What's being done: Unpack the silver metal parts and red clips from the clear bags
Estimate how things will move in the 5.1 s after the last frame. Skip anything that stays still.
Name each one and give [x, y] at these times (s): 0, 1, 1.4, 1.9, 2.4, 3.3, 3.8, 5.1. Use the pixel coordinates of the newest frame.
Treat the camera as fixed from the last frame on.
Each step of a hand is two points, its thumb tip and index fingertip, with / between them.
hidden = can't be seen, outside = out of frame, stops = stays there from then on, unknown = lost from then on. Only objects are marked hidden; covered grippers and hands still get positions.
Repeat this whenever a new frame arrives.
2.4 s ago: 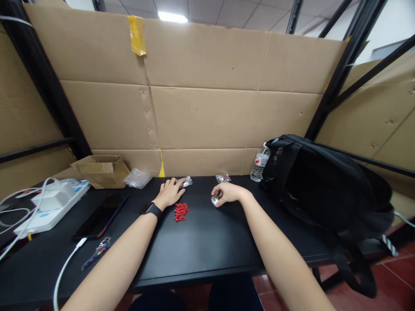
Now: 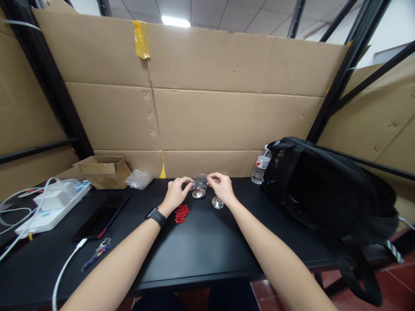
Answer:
clear plastic bag: [200, 181] [190, 172] [132, 169] [145, 174] [141, 176] stops
silver metal disc: [198, 194] [198, 194] [198, 194] [198, 194] [194, 193] [204, 185] [205, 185] hidden
left hand: [192, 183]/[194, 183] [187, 181]/[191, 182] [135, 175]/[136, 171] [149, 173]/[145, 170] [183, 186]/[186, 183] [195, 187]/[195, 187] [190, 194]/[191, 197] [192, 190]/[195, 191]
right hand: [208, 177]/[207, 179] [206, 181]/[206, 176] [205, 184]/[206, 177] [202, 193]/[201, 184] [195, 195]/[193, 187] [203, 193]/[201, 184] [203, 194]/[201, 183] [200, 194]/[196, 195]

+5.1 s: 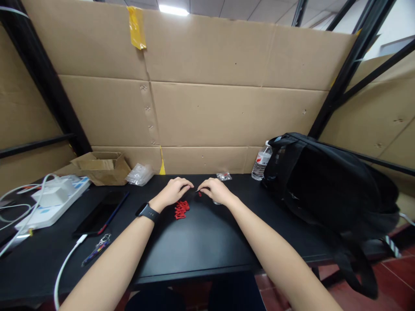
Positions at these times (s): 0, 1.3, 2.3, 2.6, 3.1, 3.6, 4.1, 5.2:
clear plastic bag: [224, 176] [224, 176] [220, 179] [216, 181] [215, 181] [217, 180] [218, 180] [227, 177]
silver metal disc: [202, 191] [217, 198] stops
red clip: [200, 194] [182, 202] hidden hidden hidden hidden hidden hidden
left hand: [191, 187]/[195, 188] [181, 206]/[179, 204] [181, 192]/[182, 185] stops
right hand: [200, 190]/[195, 192] [218, 196]/[216, 192] [222, 185]/[220, 179] [222, 182]/[214, 179] [218, 183]/[213, 181] [219, 182]/[218, 181] [219, 181]/[219, 181] [234, 167]/[231, 167]

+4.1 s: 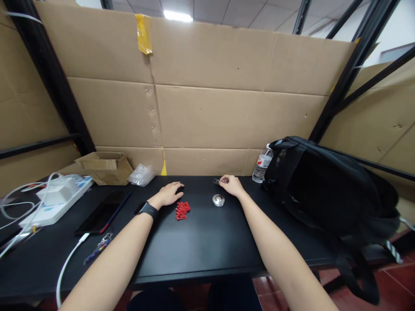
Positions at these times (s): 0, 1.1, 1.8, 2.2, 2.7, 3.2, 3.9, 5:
clear plastic bag: [220, 181] [229, 178] [197, 195] [194, 191] [199, 193] [197, 186] [149, 166] [148, 172]
left hand: [183, 193]/[184, 186] [182, 193]/[184, 186] [196, 179]/[195, 170] [193, 177]/[192, 170] [195, 180]/[195, 171] [191, 176]/[190, 168] [143, 163]/[147, 159] [153, 179]/[148, 171]
right hand: [220, 183]/[220, 182] [235, 168]/[233, 169] [200, 183]/[201, 177] [204, 179]/[205, 175] [205, 178]/[205, 174] [202, 187]/[205, 171] [211, 178]/[214, 169] [222, 187]/[221, 178]

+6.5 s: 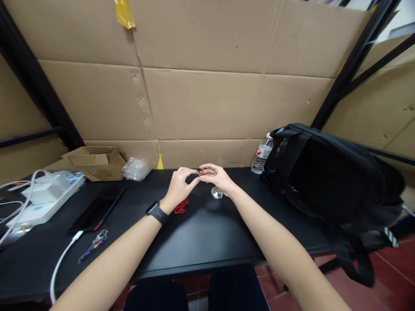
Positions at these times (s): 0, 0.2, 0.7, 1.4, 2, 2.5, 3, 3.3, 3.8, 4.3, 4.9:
silver metal disc: [201, 173] [201, 178] [207, 184] [217, 192] [216, 194] [214, 196] [214, 196] [214, 196] hidden hidden hidden
silver metal disc: hidden hidden hidden [223, 177] [221, 178] [208, 179] [199, 184] [205, 190] [213, 196] stops
red clip: [202, 172] [202, 178] [187, 190] [182, 188] hidden hidden hidden hidden hidden hidden hidden
red clip: hidden hidden hidden hidden hidden [213, 183] [205, 191] [191, 182] [185, 186] [183, 190] [179, 194]
left hand: [200, 178]/[200, 175] [199, 181]/[199, 181] [181, 190]/[184, 190] [180, 188]/[181, 191] [209, 207]/[220, 194] [197, 178]/[203, 177] [201, 185]/[202, 187] [190, 180]/[188, 182] [184, 182]/[183, 184] [183, 187]/[181, 189] [181, 192]/[182, 191]
right hand: [200, 179]/[200, 168] [200, 185]/[196, 174] [210, 193]/[202, 183] [228, 180]/[223, 174] [223, 179]/[222, 179] [213, 179]/[208, 177] [204, 185]/[201, 182] [207, 188]/[203, 184] [211, 191]/[207, 190] [215, 197]/[211, 190] [217, 193]/[213, 188]

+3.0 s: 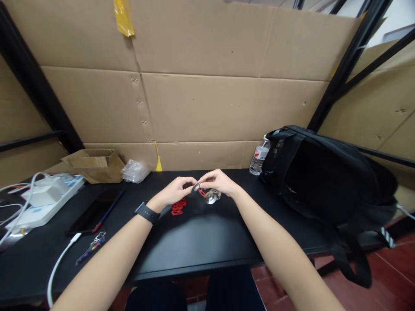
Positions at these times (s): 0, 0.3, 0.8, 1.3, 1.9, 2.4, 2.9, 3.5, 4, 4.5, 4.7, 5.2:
silver metal disc: [197, 187] [203, 192] [211, 198] [212, 196] [213, 195] [211, 196] [214, 193] stops
red clip: [202, 193] [188, 185] [183, 188] [181, 192] [177, 196] hidden hidden hidden hidden hidden hidden hidden
left hand: [198, 187]/[200, 189] [188, 182]/[186, 184] [182, 184]/[181, 186] [181, 189]/[179, 191] [179, 194]/[179, 193] [179, 193]/[179, 193] [178, 193]/[178, 192] [176, 187]/[178, 186] [179, 186]/[180, 178] [179, 186]/[180, 179] [179, 186]/[180, 180] [180, 200]/[180, 199]
right hand: [201, 187]/[198, 184] [204, 190]/[201, 186] [209, 194]/[205, 192] [212, 199]/[208, 192] [215, 195]/[211, 190] [213, 199]/[206, 195] [215, 195]/[209, 191] [215, 185]/[212, 182] [215, 180]/[217, 174] [216, 181]/[217, 174] [216, 181]/[217, 175] [216, 197]/[213, 186]

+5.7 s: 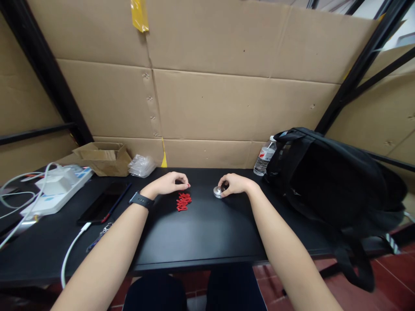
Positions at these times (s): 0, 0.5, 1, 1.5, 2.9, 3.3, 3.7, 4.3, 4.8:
silver metal disc: [219, 191] [206, 175] [198, 174] [198, 175] [199, 185] [173, 177] [173, 174] [182, 174] [193, 179]
red clip: [189, 187] [195, 178] [195, 174] hidden [202, 181] [171, 172] [172, 171] [182, 171] [195, 175]
left hand: [189, 188]/[188, 187] [195, 180]/[194, 178] [198, 176]/[199, 178] [197, 176]/[199, 175] [201, 183]/[202, 182] [172, 174]/[172, 174] [174, 178]/[175, 176] [182, 182]/[185, 175] [191, 186]/[197, 181]
right hand: [223, 198]/[219, 189] [208, 184]/[207, 174] [199, 183]/[199, 171] [198, 183]/[198, 173] [204, 179]/[205, 181] [209, 181]/[207, 175] [212, 181]/[209, 177] [216, 193]/[213, 184] [220, 199]/[216, 189]

